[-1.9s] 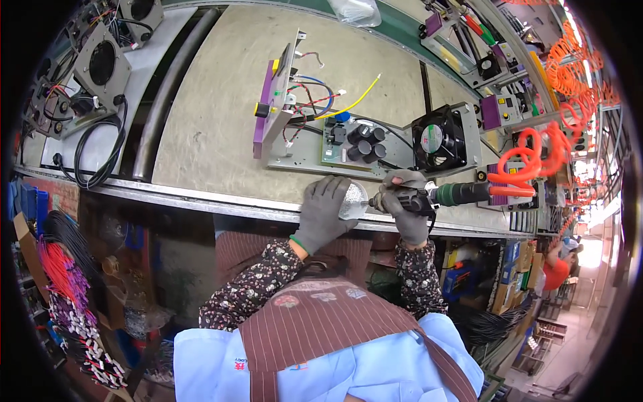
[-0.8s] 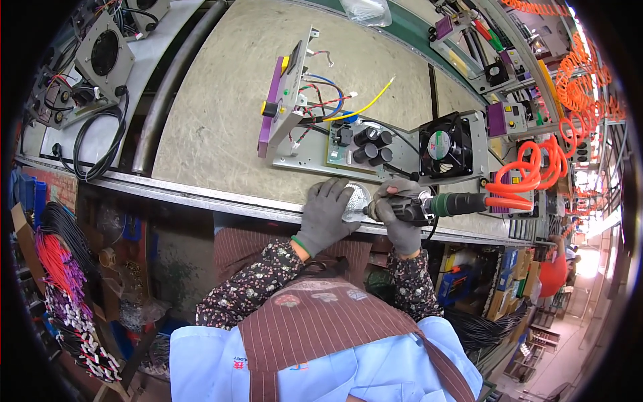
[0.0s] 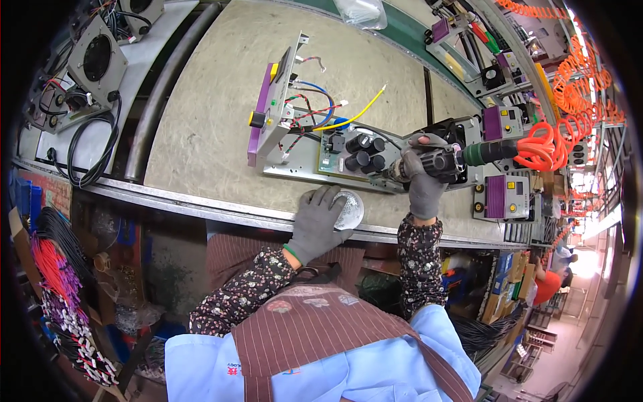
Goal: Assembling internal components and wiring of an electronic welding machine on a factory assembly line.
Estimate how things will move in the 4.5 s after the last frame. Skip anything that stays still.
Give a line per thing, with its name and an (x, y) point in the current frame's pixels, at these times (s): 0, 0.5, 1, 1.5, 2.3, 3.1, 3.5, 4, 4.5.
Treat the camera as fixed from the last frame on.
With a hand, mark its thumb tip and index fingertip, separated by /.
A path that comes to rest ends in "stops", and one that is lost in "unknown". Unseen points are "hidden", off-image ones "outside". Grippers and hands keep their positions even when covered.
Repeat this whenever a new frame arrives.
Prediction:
black and green pneumatic screwdriver: (450, 160) (450, 162) (426, 205) (414, 213) (441, 114) (396, 70) (461, 179) (425, 203) (424, 202)
right hand: (405, 153)/(423, 139) (406, 152)/(424, 140) (381, 198)/(396, 182) (370, 204)/(385, 188) (379, 102)/(402, 85) (348, 78)/(358, 62) (399, 162)/(422, 145) (384, 196)/(399, 180) (382, 196)/(396, 182)

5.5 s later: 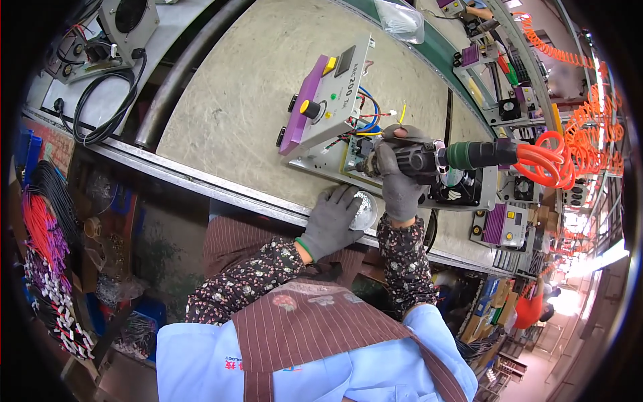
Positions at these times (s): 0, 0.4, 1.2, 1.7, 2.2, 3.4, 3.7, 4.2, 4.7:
black and green pneumatic screwdriver: (430, 159) (426, 142) (449, 219) (449, 228) (437, 218) (465, 135) (463, 125) (545, 291) (463, 290)
small round dish of screws: (362, 210) (360, 209) (360, 209) (360, 211) (361, 211) (362, 216) (360, 214) (356, 210) (439, 243)
left hand: (359, 231)/(360, 200) (357, 230)/(359, 198) (358, 229)/(357, 198) (358, 232)/(366, 205) (357, 233)/(364, 205) (357, 234)/(359, 200) (356, 232)/(358, 199) (353, 227)/(356, 193) (429, 256)/(446, 229)
right hand: (379, 147)/(397, 130) (375, 137)/(393, 122) (410, 200)/(429, 189) (410, 212)/(428, 200) (398, 205)/(414, 193) (435, 121)/(449, 113) (429, 115)/(443, 110) (523, 271)/(544, 265) (465, 279)/(467, 281)

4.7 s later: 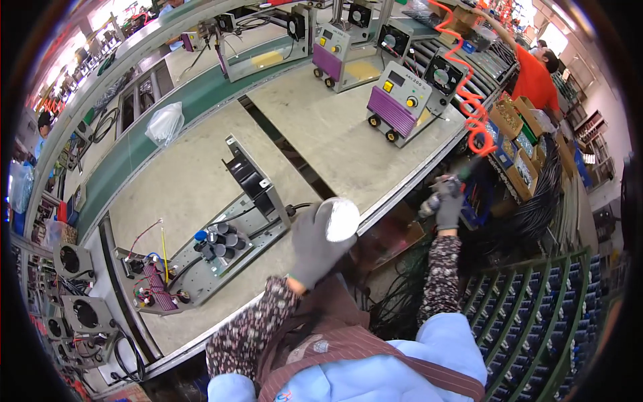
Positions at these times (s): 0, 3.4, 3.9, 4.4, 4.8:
left hand: (348, 236)/(327, 205) outside outside outside unknown

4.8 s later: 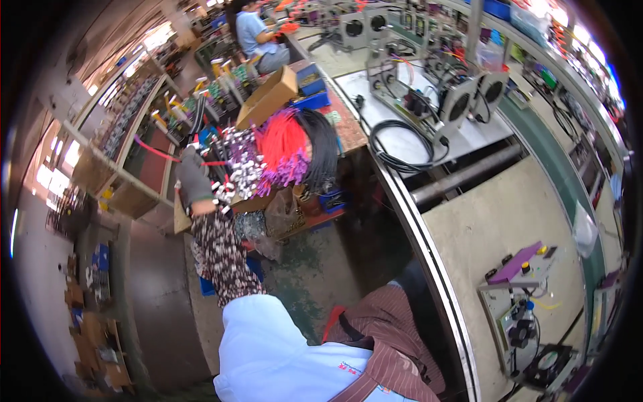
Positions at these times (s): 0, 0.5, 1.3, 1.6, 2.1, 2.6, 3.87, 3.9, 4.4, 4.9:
red wire with purple terminals: (179, 160) (464, 301) (471, 299) (471, 298) (472, 298) (474, 299) (605, 306) (598, 298) (553, 308) (551, 310)
thin black wire: hidden (463, 277) (465, 282) (464, 281) (463, 281) (465, 281) (462, 294) stops
black sleeved cable with white connectors: (198, 119) (460, 361) (532, 361) (532, 361) (532, 359) (540, 346) (550, 326) stops
left hand: (185, 151)/(189, 160) (442, 316)/(445, 320) (471, 313)/(475, 319) (471, 313)/(475, 319) (470, 314)/(473, 320) (470, 318)/(473, 324) (470, 319)/(468, 336) stops
right hand: (521, 358)/(539, 342) (442, 341)/(459, 319) (511, 326)/(516, 321) (511, 326)/(516, 324) (512, 325)/(515, 323) (513, 320)/(513, 319) (593, 249)/(594, 243) (579, 260)/(579, 258) (524, 295)/(527, 297) (520, 295)/(526, 298)

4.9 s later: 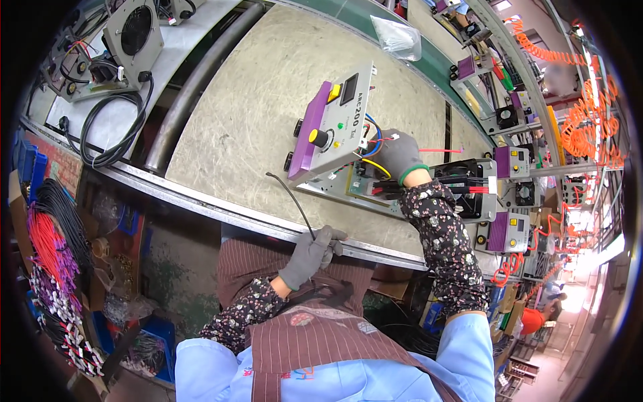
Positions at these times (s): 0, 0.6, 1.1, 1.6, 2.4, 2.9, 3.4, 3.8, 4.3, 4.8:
red wire with purple terminals: (422, 150) (421, 144) (417, 169) stops
thin black wire: (297, 204) (298, 203) (339, 243) (410, 112) (442, 110) (436, 107) (428, 106) (406, 101) (432, 93) (418, 137)
right hand: (366, 153)/(376, 150) (351, 150)/(363, 149) (329, 212)/(317, 217) (419, 109)/(418, 110) (395, 143)/(394, 144) (392, 143)/(393, 142) (384, 147)/(384, 144) (395, 116)/(414, 102) (413, 87)/(403, 77) (344, 106)/(335, 101)

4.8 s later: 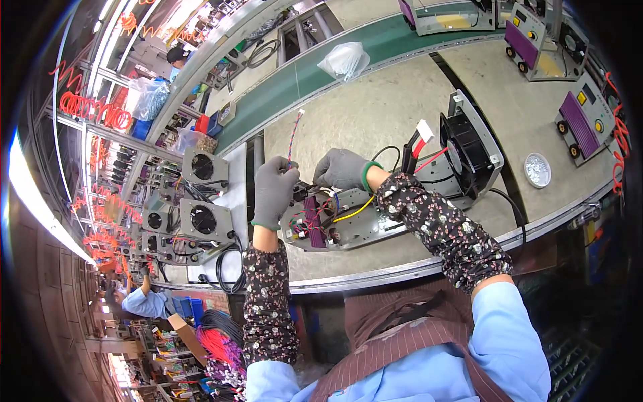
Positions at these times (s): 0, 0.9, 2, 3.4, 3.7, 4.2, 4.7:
red wire with purple terminals: (430, 161) (430, 161) (409, 176) (380, 169) (376, 168) (367, 166) (355, 166)
thin black wire: (388, 148) (387, 149) (374, 146) stops
left hand: (294, 171)/(293, 171) (294, 171)/(293, 170) (298, 166)/(299, 167) (297, 167)/(297, 168) (296, 167)/(297, 168) (295, 168)/(296, 168) (325, 253)/(310, 232)
right hand: (320, 184)/(318, 183) (319, 188)/(320, 187) (425, 163)/(427, 161) (325, 187)/(326, 185) (323, 187)/(327, 185) (318, 191)/(320, 189) (513, 201)/(522, 184)

